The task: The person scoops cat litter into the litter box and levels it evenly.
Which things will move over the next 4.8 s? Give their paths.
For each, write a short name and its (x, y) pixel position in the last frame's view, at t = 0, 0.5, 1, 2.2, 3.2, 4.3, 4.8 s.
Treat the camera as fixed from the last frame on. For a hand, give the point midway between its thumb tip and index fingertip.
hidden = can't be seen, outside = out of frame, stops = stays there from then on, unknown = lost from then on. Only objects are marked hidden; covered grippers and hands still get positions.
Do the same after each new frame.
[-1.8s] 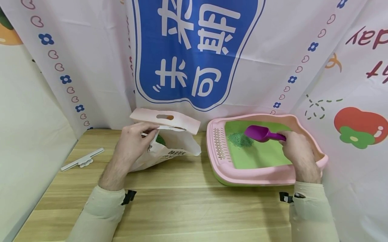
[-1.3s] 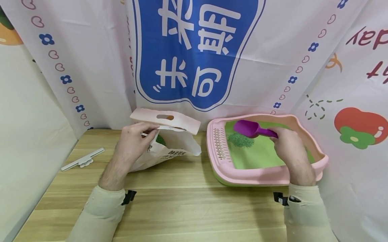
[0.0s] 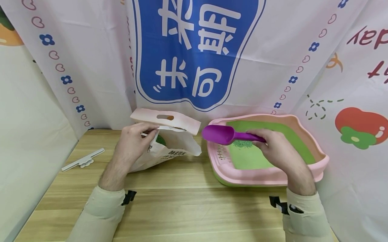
purple plastic scoop: (227, 136) (219, 140) (203, 142) (183, 147) (176, 149) (174, 150) (172, 149)
left hand: (153, 129) (153, 128) (153, 128) (161, 141) (163, 139) stops
right hand: (244, 138) (236, 142) (219, 144) (193, 147) (184, 150) (180, 151) (179, 152)

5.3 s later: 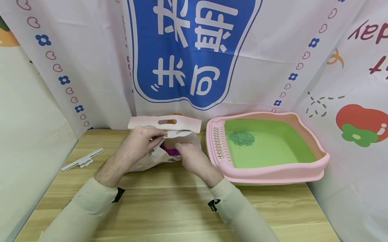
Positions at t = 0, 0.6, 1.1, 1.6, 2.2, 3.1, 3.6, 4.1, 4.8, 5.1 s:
purple plastic scoop: (172, 151) (170, 147) (173, 143) (172, 143) (175, 141) (186, 136) (190, 138) (197, 139) (206, 139) (211, 138)
left hand: (160, 137) (158, 136) (154, 133) (154, 133) (153, 133) (149, 126) stops
right hand: (175, 154) (178, 150) (182, 147) (180, 148) (187, 144) (201, 139) (207, 141) (214, 142) (225, 143) (229, 143)

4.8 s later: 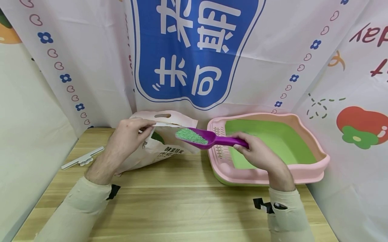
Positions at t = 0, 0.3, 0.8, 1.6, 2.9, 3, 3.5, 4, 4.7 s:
purple plastic scoop: (207, 139) (212, 139) (220, 134) (236, 125) (254, 131) (255, 132) (258, 135) (261, 137) (264, 137)
right hand: (226, 143) (230, 143) (238, 140) (251, 133) (267, 138) (268, 139) (270, 141) (272, 141) (275, 141)

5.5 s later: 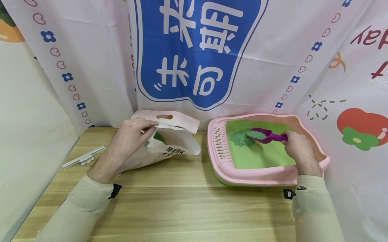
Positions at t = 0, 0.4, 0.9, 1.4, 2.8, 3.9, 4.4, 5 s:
left hand: (151, 126) (151, 126) (152, 126) (151, 126) (152, 127) (185, 140) (208, 152) (222, 166)

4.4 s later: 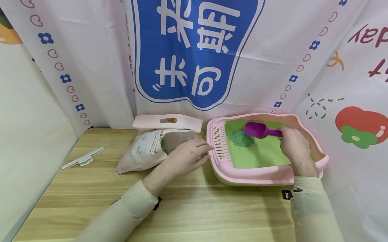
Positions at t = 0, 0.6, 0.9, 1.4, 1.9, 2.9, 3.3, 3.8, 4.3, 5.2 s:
purple plastic scoop: (261, 131) (258, 132) (253, 134) (248, 138) (249, 139) (258, 140) (262, 141) (272, 142) (281, 144) (273, 141)
left hand: (207, 152) (221, 166) stops
right hand: (271, 135) (267, 136) (261, 137) (254, 142) (255, 145) (261, 146) (265, 147) (273, 150) (283, 149) (277, 142)

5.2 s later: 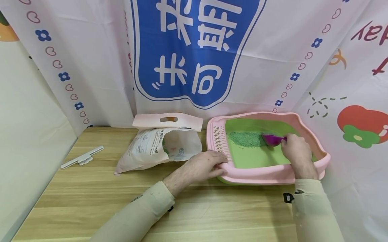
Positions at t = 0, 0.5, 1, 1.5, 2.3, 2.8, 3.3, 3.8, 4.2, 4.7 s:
purple plastic scoop: (274, 141) (265, 142) (257, 141) (251, 143) (251, 134) (252, 129) (248, 128) (241, 129) (234, 131) (227, 133)
right hand: (278, 141) (265, 150) (262, 152) (260, 154) (263, 141) (267, 134) (265, 134) (259, 135) (252, 137) (246, 138)

